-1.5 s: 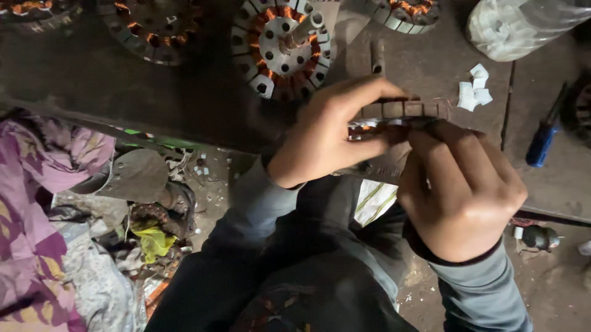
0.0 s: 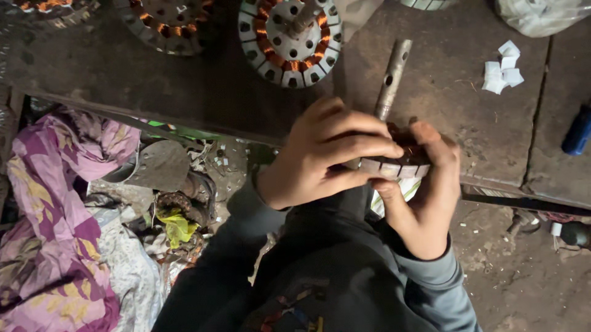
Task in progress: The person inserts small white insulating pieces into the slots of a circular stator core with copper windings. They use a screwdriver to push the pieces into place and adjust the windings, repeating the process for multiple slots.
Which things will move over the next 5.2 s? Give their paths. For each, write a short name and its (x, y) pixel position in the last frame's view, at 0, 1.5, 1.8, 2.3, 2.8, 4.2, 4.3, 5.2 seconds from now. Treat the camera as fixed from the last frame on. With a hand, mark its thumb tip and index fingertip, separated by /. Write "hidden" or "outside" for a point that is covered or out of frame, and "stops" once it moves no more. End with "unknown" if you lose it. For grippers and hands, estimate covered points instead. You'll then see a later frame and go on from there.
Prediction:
copper-wound stator core with shaft: (392, 164) (469, 120) (455, 134) (439, 131) (445, 136) (433, 131) stops
blue-handled screwdriver: (582, 122) outside outside (554, 117) (547, 154) outside hidden hidden
small white insulating piece: (513, 77) (513, 77) (513, 77) (513, 77) (513, 77) (513, 77) (513, 77) (527, 92)
left hand: (382, 178)/(395, 149) (470, 143)/(471, 94) (456, 150)/(459, 106) (449, 167)/(453, 103) (454, 155)/(457, 111) (427, 150)/(423, 106) (432, 153)/(432, 106) (435, 151)/(436, 111)
right hand: (374, 176)/(421, 129) outside outside outside outside (507, 179)/(511, 146) (581, 190)/outside (552, 117)/(543, 82)

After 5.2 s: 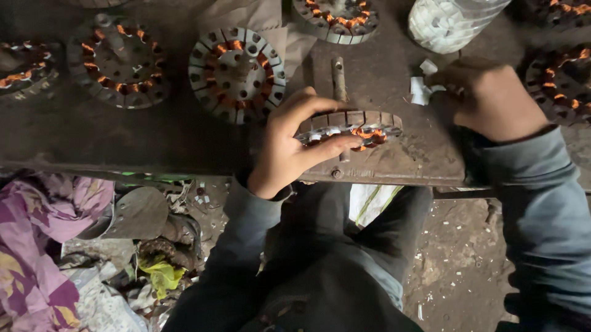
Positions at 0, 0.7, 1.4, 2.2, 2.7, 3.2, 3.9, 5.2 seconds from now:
copper-wound stator core with shaft: (349, 129) (337, 130) (331, 132) (333, 126) (335, 132) (341, 126) (341, 127) (349, 135)
small white insulating piece: (438, 89) (374, 136) (359, 143) (363, 131) (366, 138) hidden hidden hidden
right hand: (448, 102)/(431, 77) (393, 147)/(391, 141) (372, 146)/(372, 146) (377, 133)/(375, 133) (379, 149)/(373, 147) (370, 144)/(364, 138) (378, 147)/(368, 135) (487, 141)/(508, 135)

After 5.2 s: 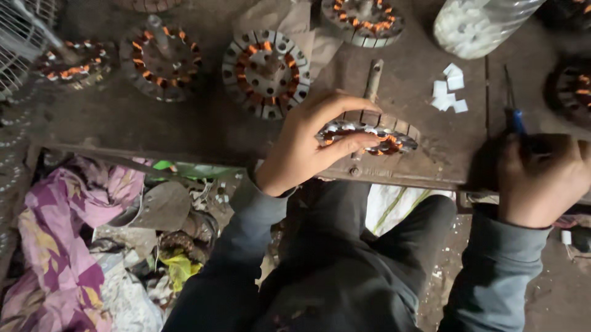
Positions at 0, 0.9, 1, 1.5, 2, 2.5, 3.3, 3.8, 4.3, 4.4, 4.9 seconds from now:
copper-wound stator core with shaft: (368, 134) (384, 124) (383, 123) (381, 126) (361, 125) (365, 131) (354, 128) (357, 130) (356, 129) (356, 130) (348, 131)
blue-handled screwdriver: (515, 113) (496, 85) (474, 83) (464, 143) (505, 125) (445, 108) hidden hidden (513, 95) stops
left hand: (373, 144)/(372, 109) (391, 133)/(389, 93) (391, 137)/(386, 100) (392, 137)/(386, 110) (366, 132)/(355, 110) (372, 141)/(358, 119) (357, 135)/(337, 119) (358, 140)/(340, 122) (360, 141)/(340, 125) (360, 142)/(341, 124) (357, 141)/(338, 119)
right hand: (519, 151)/(542, 146) (579, 86)/(558, 68) (530, 78)/(554, 62) (517, 143)/(525, 149) (583, 141)/(552, 143) (447, 106)/(482, 91) (555, 129)/(563, 114) (477, 118)/(470, 93) (476, 193)/(466, 157) (469, 203)/(463, 165) (477, 201)/(461, 179)

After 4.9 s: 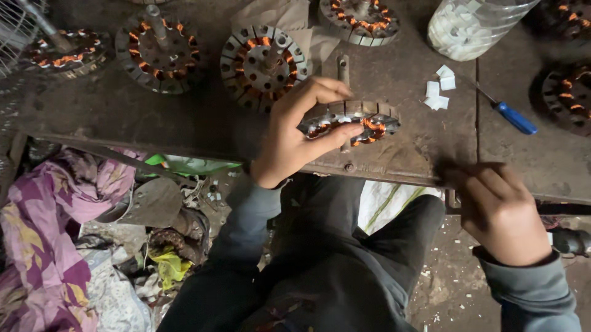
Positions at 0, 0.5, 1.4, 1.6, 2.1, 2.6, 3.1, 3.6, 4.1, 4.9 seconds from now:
copper-wound stator core with shaft: (349, 122) (351, 118) (347, 112) (350, 110) (358, 103) (348, 109) (341, 148) (341, 158) (338, 153) (341, 137)
small white insulating piece: hidden (391, 125) (324, 88) (313, 83) hidden hidden hidden hidden hidden hidden
left hand: (358, 132)/(340, 110) (348, 132)/(344, 116) (348, 131)/(348, 114) (346, 127)/(354, 111) (344, 118)/(332, 107) (353, 116)/(329, 93) (338, 161)/(329, 131) (339, 171)/(332, 141) (334, 162)/(336, 135) (339, 160)/(335, 125)
right hand: (472, 199)/(457, 176) (396, 137)/(410, 138) (369, 130)/(370, 120) (368, 127)/(366, 120) (375, 117)/(370, 111) (383, 127)/(376, 112) (339, 167)/(368, 127) (337, 173)/(382, 145) (331, 173)/(378, 138) (325, 162)/(376, 111)

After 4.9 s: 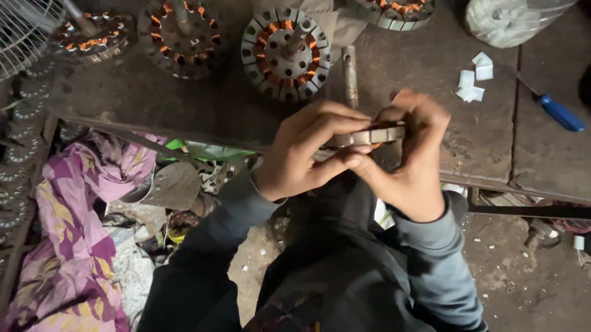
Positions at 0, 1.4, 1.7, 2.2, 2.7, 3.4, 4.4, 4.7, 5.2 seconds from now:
copper-wound stator core with shaft: (365, 136) (365, 156) (372, 149) (361, 133) (365, 123) (365, 122) (374, 136) (376, 141) (375, 143)
blue-handled screwdriver: (541, 99) (541, 99) (541, 99) (541, 99) (541, 99) (513, 102) (405, 178) (403, 183) (398, 183)
left hand: (361, 160)/(359, 124) (351, 164)/(363, 146) (361, 160)/(371, 131) (363, 152)/(332, 126) (329, 122)/(323, 109) (375, 139)/(355, 85) (383, 154)/(378, 118) (382, 161)/(375, 129) (377, 166)/(376, 137)
right hand: (346, 161)/(405, 110) (344, 177)/(399, 140) (359, 167)/(408, 135) (520, 124)/(541, 104) (540, 167)/(558, 163) (475, 127)/(515, 102) (409, 209)/(408, 162) (405, 196)/(404, 167) (404, 200)/(404, 164)

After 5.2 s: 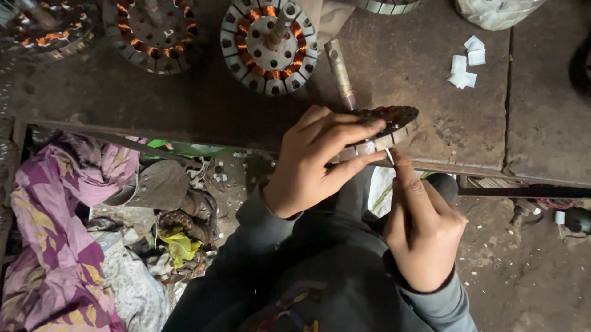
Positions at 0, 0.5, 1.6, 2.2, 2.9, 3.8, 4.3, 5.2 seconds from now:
copper-wound stator core with shaft: (374, 133) (392, 137) (374, 106) (392, 113) (390, 116) (382, 116) stops
blue-handled screwdriver: (396, 172) hidden (551, 149) (521, 71) (484, 91) (525, 116) (525, 106) (482, 100)
left hand: (376, 158)/(375, 127) (394, 171)/(412, 133) (388, 120)/(378, 82) (400, 127)/(392, 84) (402, 142)/(404, 86) (397, 132)/(388, 94) (390, 132)/(391, 89) (398, 129)/(393, 91)
right hand: (404, 192)/(403, 153) (405, 189)/(415, 163) outside (494, 74)/(584, 30) (464, 80)/(551, 18) (571, 114)/outside (537, 108)/(571, 80) (512, 60)/outside

